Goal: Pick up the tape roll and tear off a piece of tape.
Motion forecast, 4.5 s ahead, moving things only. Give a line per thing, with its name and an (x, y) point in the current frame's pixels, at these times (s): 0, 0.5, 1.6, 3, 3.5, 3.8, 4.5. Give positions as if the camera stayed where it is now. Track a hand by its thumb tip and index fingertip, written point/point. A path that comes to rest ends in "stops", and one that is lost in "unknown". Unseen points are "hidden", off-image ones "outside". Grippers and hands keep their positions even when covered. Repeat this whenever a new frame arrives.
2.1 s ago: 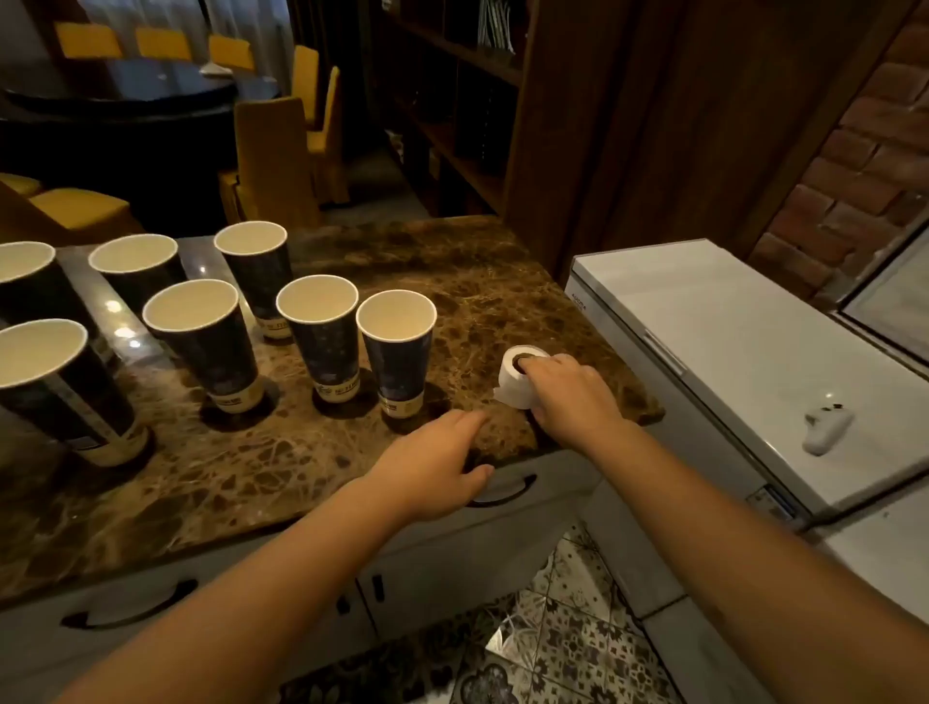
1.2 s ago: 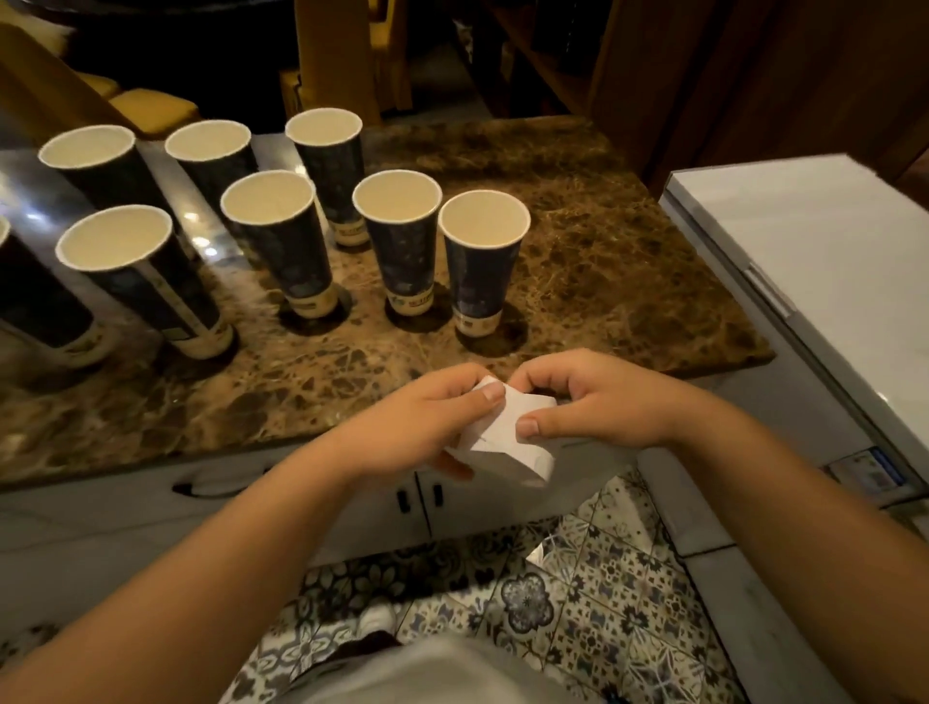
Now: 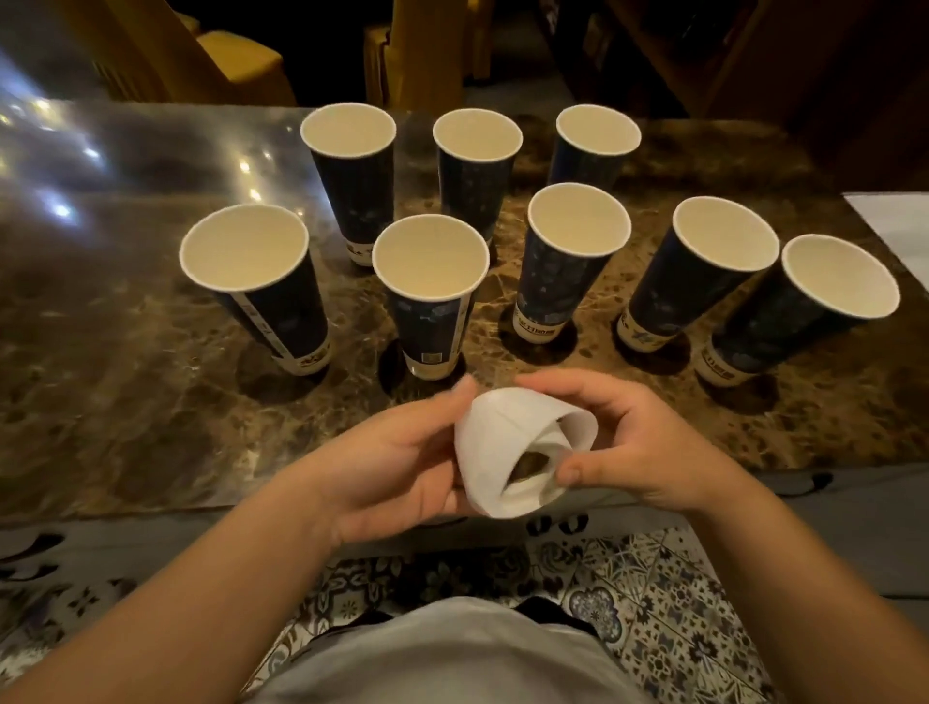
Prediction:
white tape roll: (523, 451) (572, 413) (524, 401) (525, 389) (528, 402) (525, 406) (540, 406)
small white tape piece: hidden hidden hidden hidden (575, 407) (593, 415) (580, 419)
left hand: (486, 390)/(541, 411) (569, 403)/(584, 396) (542, 440)/(534, 414) (570, 415)/(574, 408) (529, 413)/(545, 412) (519, 415)/(527, 425) (558, 401)/(568, 400)
right hand: (547, 474)/(515, 376) (595, 423)/(577, 326) (552, 433)/(551, 427) (572, 407)/(567, 416) (588, 408)/(582, 420) (610, 417)/(608, 424) (590, 409)/(582, 417)

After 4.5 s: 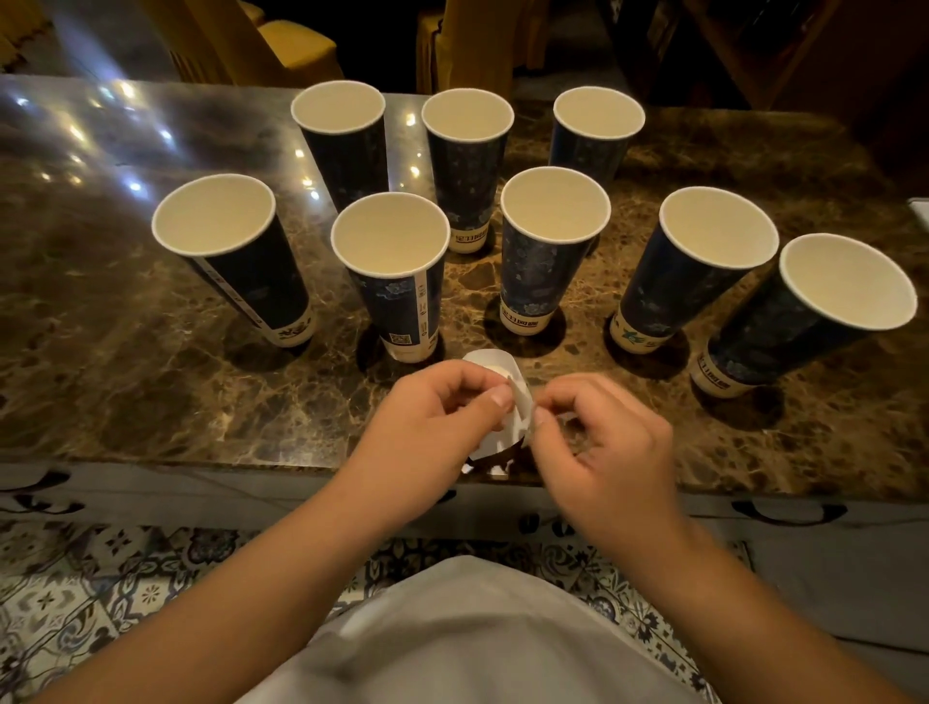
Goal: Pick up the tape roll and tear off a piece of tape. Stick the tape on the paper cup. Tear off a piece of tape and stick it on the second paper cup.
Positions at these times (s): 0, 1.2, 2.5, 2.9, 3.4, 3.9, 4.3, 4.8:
white tape roll: (496, 395) (461, 388) (461, 388) (461, 388) (461, 388) (461, 388) (461, 388) (452, 400)
blue paper cup: (237, 258) (237, 258) (172, 311) (173, 311) (154, 309) (138, 298) (214, 266) (215, 268)
small white tape piece: (525, 411) (353, 389) (228, 358) (241, 358) (226, 362) (222, 359) (237, 350) (254, 339)
left hand: (503, 390)/(515, 390) (333, 391)/(345, 367) (173, 356)/(215, 305) (180, 367)/(227, 311) (168, 373)/(241, 315) (159, 349)/(216, 305) (262, 343)/(229, 274) (263, 399)/(216, 336)
right hand: (538, 402)/(529, 409) (358, 390)/(347, 387) (195, 348)/(202, 355) (196, 345)/(207, 351) (163, 346)/(241, 332) (210, 381)/(223, 316) (265, 411)/(280, 363) (428, 448)/(435, 389)

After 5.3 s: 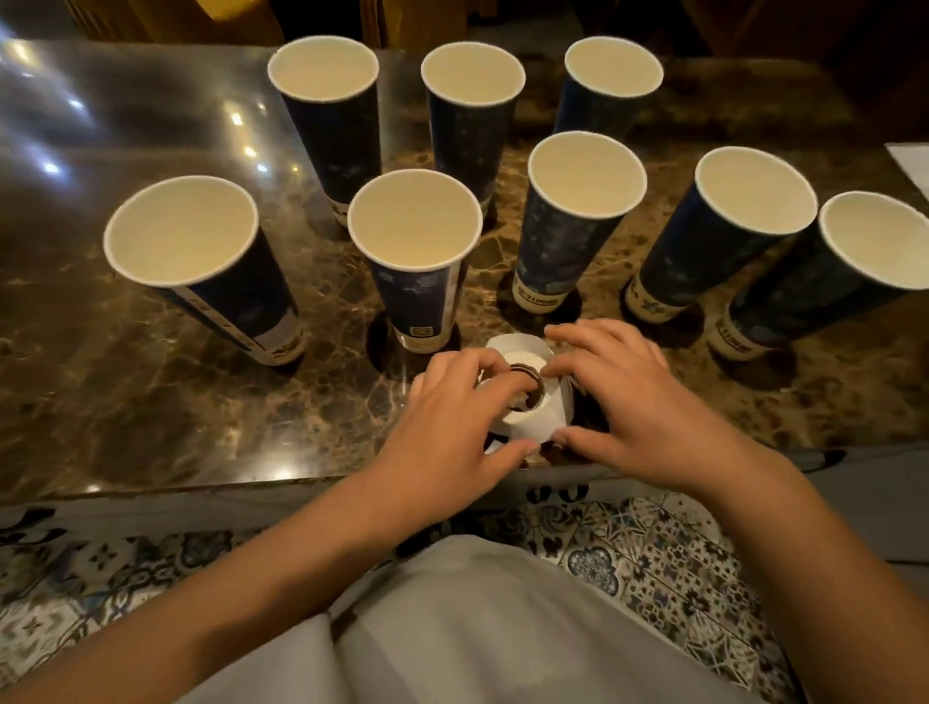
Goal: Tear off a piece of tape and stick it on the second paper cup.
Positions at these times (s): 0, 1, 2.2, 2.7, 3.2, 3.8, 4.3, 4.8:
white tape roll: (524, 388) (536, 384) (547, 391) (547, 394) (529, 394) (522, 409) stops
small white tape piece: hidden hidden hidden (552, 378) (580, 375) (550, 374) (523, 373) (518, 359)
left hand: (538, 443)/(537, 380) (504, 389)/(522, 377) (536, 397)/(532, 377) (530, 398)/(526, 377) (484, 411)/(490, 391) (503, 377)/(496, 419) (492, 383)/(497, 395) (428, 359)/(410, 324)
right hand: (549, 435)/(536, 374) (555, 360)/(561, 346) (545, 403)/(547, 412) (570, 396)/(568, 411) (609, 384)/(610, 400) (548, 399)/(549, 407) (547, 380)/(543, 343) (531, 357)/(530, 363)

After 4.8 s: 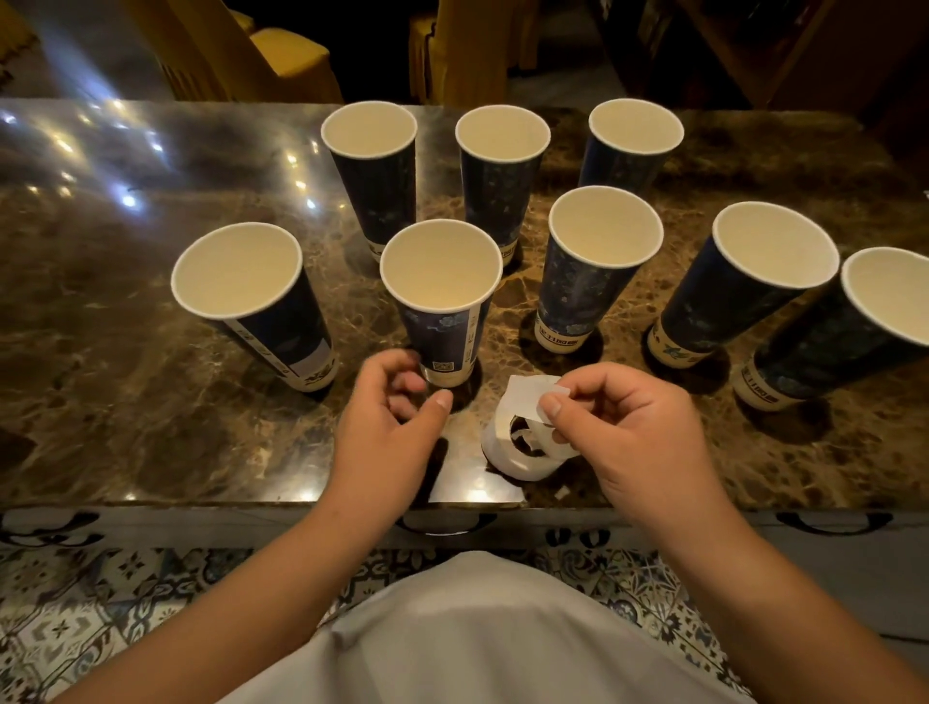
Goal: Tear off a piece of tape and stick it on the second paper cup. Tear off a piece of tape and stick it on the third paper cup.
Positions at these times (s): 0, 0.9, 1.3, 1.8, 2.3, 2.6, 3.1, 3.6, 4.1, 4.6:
white tape roll: (524, 440) (524, 440) (524, 440) (524, 440) (531, 434) (539, 432) (534, 434) (579, 428) (555, 436) (547, 430)
blue paper cup: (443, 299) (462, 359) (460, 366) (476, 365) (423, 307) (413, 307) stops
small white tape piece: (533, 398) (491, 388) (485, 398) (483, 405) (454, 368) (442, 364) stops
left hand: (447, 393)/(432, 359) (447, 366)/(468, 357) (481, 410)/(457, 354) (481, 421)/(478, 352) (446, 370)/(398, 293) (436, 372)/(392, 292) (473, 441)/(466, 397) (565, 417)/(581, 435) (546, 438)/(557, 439) (545, 433)/(551, 439)
right hand: (544, 397)/(543, 403) (496, 386)/(498, 392) (485, 396)/(492, 404) (485, 405)/(524, 399) (556, 383)/(562, 390) (584, 397)/(603, 365) (613, 416)/(604, 383) (603, 419)/(588, 411) (579, 448)/(569, 427) (555, 427)/(554, 419)

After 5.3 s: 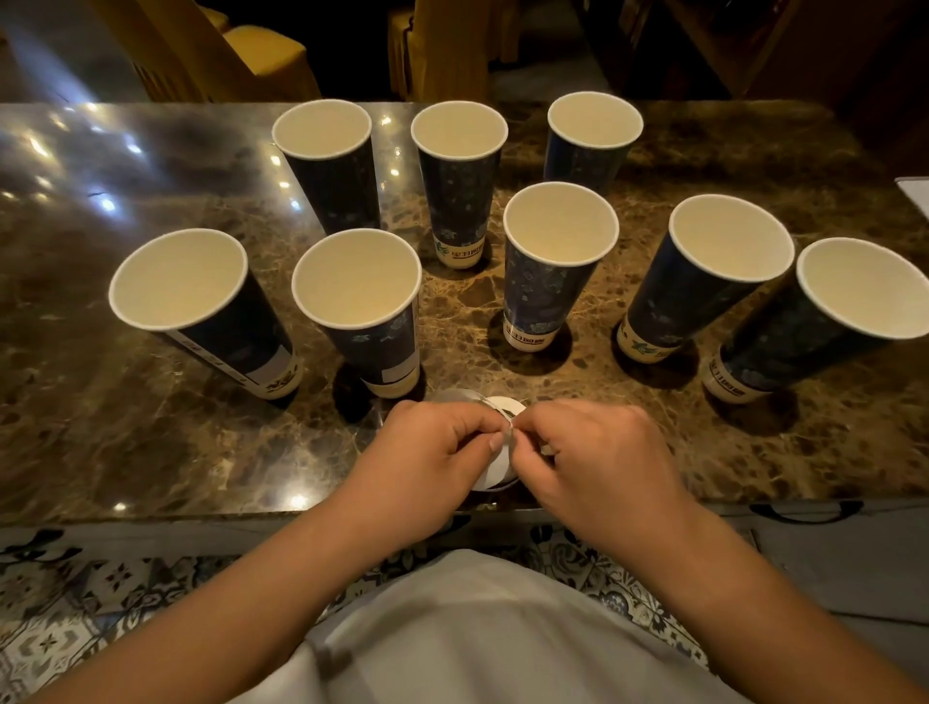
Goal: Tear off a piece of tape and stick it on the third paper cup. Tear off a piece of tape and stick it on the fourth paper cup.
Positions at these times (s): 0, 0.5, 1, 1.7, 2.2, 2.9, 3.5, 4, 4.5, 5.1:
white tape roll: (493, 435) (507, 441) (606, 446) stops
blue paper cup: (552, 263) (552, 263) (552, 263) (552, 263) (554, 259) (596, 315) (631, 330) (653, 328) (567, 250) (544, 276)
small white tape piece: hidden (567, 396) (579, 408) (653, 442) (633, 372) (638, 362) (639, 377) (637, 388) (586, 326) (546, 346)
left hand: (504, 432)/(525, 440) (478, 414)/(501, 393) (577, 391)/(573, 443) (652, 433)/(654, 442) (577, 329)/(504, 271) (618, 291)/(577, 296) (653, 388)/(606, 302) (676, 358)/(635, 305) (591, 322)/(528, 231) (550, 342)/(518, 264)
right hand: (511, 429)/(526, 449) (590, 391)/(575, 400) (604, 423)/(603, 430) (658, 454)/(643, 423) (658, 373)/(653, 363) (643, 354)/(652, 356) (657, 368)/(683, 356) (685, 378)/(671, 358) (618, 350)/(624, 300) (560, 336)/(568, 308)

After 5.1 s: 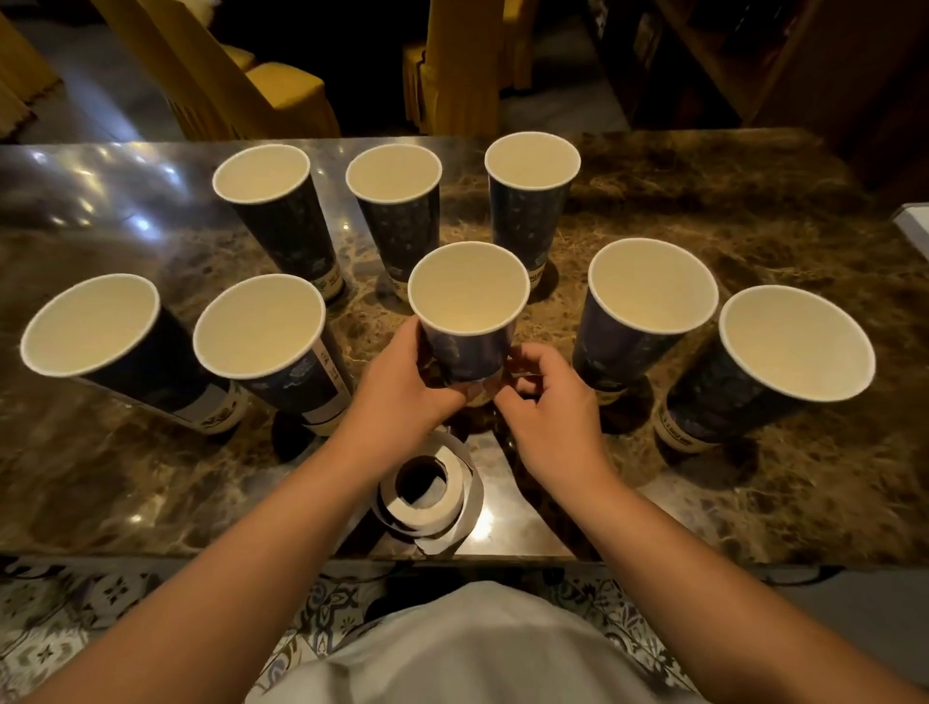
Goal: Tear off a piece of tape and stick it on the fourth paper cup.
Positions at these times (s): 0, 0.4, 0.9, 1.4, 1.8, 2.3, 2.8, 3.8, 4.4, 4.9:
white tape roll: (427, 491) (432, 491) (431, 468) (461, 474) (455, 468) (468, 460) (493, 449) (486, 461) (492, 467) (494, 473)
left hand: (479, 387)/(450, 306) (448, 472)/(436, 426) (475, 495)/(470, 444) (444, 506)/(458, 471) (451, 480)/(469, 451) (476, 480)/(489, 476) (498, 478)/(500, 490) (518, 483)/(513, 498) (518, 495)/(526, 505) (512, 499)/(526, 505)
right hand: (494, 379)/(503, 350) (486, 477)/(480, 464) (474, 478)/(449, 465) (471, 491)/(484, 424) (455, 517)/(478, 424) (461, 507)/(481, 408) (508, 513)/(510, 436) (516, 477)/(512, 465) (523, 489)/(518, 483) (527, 491)/(521, 497)

